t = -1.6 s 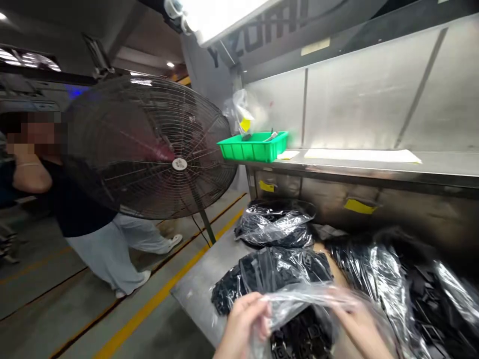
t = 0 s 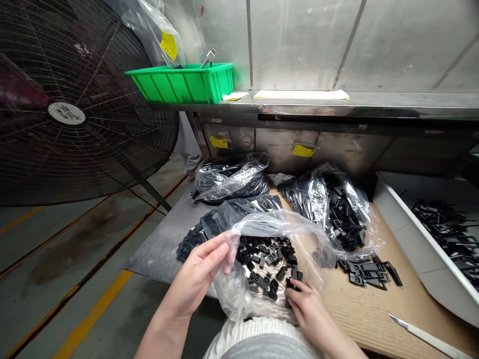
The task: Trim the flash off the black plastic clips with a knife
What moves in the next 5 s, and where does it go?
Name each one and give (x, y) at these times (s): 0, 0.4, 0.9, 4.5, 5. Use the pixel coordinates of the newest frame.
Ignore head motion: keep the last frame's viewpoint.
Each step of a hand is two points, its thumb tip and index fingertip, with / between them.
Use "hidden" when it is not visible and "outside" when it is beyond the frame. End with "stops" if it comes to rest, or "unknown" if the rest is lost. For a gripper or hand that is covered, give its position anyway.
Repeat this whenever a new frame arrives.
clear plastic bag of small black clips: (271, 267) (270, 265) (267, 248) (261, 261) (260, 248)
left hand: (231, 246)/(238, 238) (230, 246)/(238, 237) (225, 229)/(229, 213) (212, 253)/(216, 233) (211, 219)/(208, 195)
right hand: (296, 297)/(284, 291) (305, 281)/(295, 269) unknown

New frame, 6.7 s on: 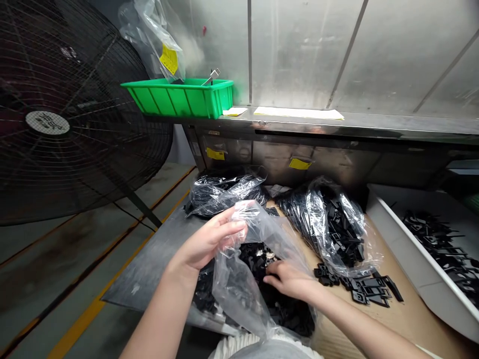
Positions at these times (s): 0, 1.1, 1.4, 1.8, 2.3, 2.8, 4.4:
clear plastic bag of small black clips: (263, 274) (259, 300) (267, 286) (270, 282) (266, 290) (263, 290) (264, 297)
left hand: (247, 225)/(252, 203) (217, 273)/(224, 234) (212, 292)/(195, 248) (252, 302)/(245, 279) (195, 298)/(217, 271) (181, 305)/(207, 267) (184, 308)/(198, 274)
right hand: (265, 279)/(266, 275) (272, 281)/(265, 264) (268, 231)/(259, 232) (254, 216)/(246, 223) (250, 281)/(248, 277) (240, 309)/(237, 301) (211, 320)/(203, 308)

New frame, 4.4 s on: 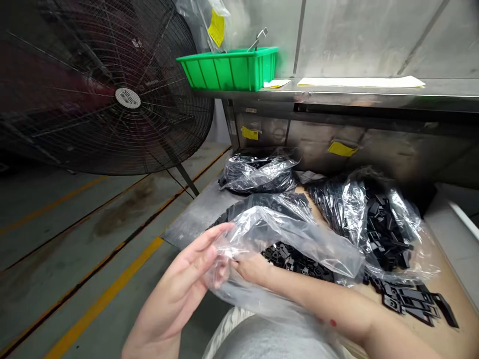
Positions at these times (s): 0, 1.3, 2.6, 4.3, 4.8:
clear plastic bag of small black clips: (284, 264) (282, 254) (291, 253) (285, 254) (287, 244)
left hand: (220, 244)/(231, 225) (211, 224)/(218, 213) (253, 211)/(258, 198) (242, 219)/(242, 201) (235, 223)/(237, 203)

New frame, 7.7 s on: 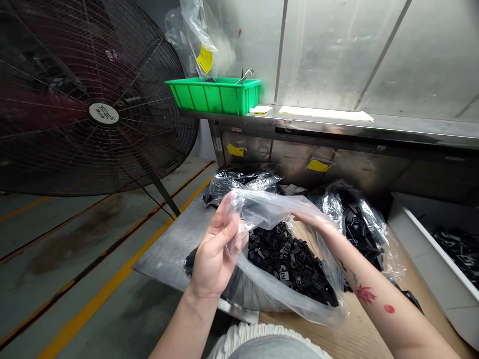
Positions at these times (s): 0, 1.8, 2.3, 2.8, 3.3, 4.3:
clear plastic bag of small black clips: (283, 259) (268, 270) (248, 234) (248, 231) (250, 241) (267, 254)
left hand: (239, 220)/(235, 194) (229, 293)/(221, 288) (188, 201)/(179, 202) (189, 201)/(190, 199) unknown
right hand: (291, 203)/(287, 201) (307, 327)/(293, 298) (292, 244)/(292, 246) (302, 244)/(288, 235) (327, 201)/(315, 189) (324, 258)/(322, 268)

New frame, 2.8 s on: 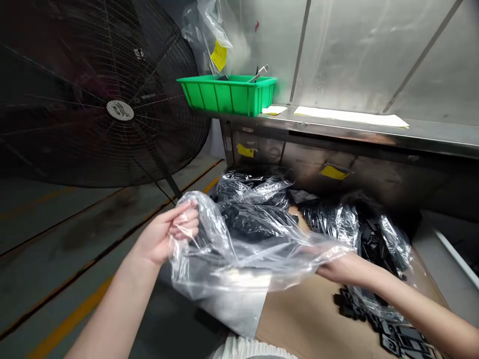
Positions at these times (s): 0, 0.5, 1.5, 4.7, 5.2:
clear plastic bag of small black clips: (251, 244) (252, 256) (270, 276) (271, 235) (281, 229)
right hand: (310, 264)/(295, 251) (344, 222)/(331, 204) (336, 289)/(332, 299) (312, 239)/(308, 238) (297, 269)/(304, 263)

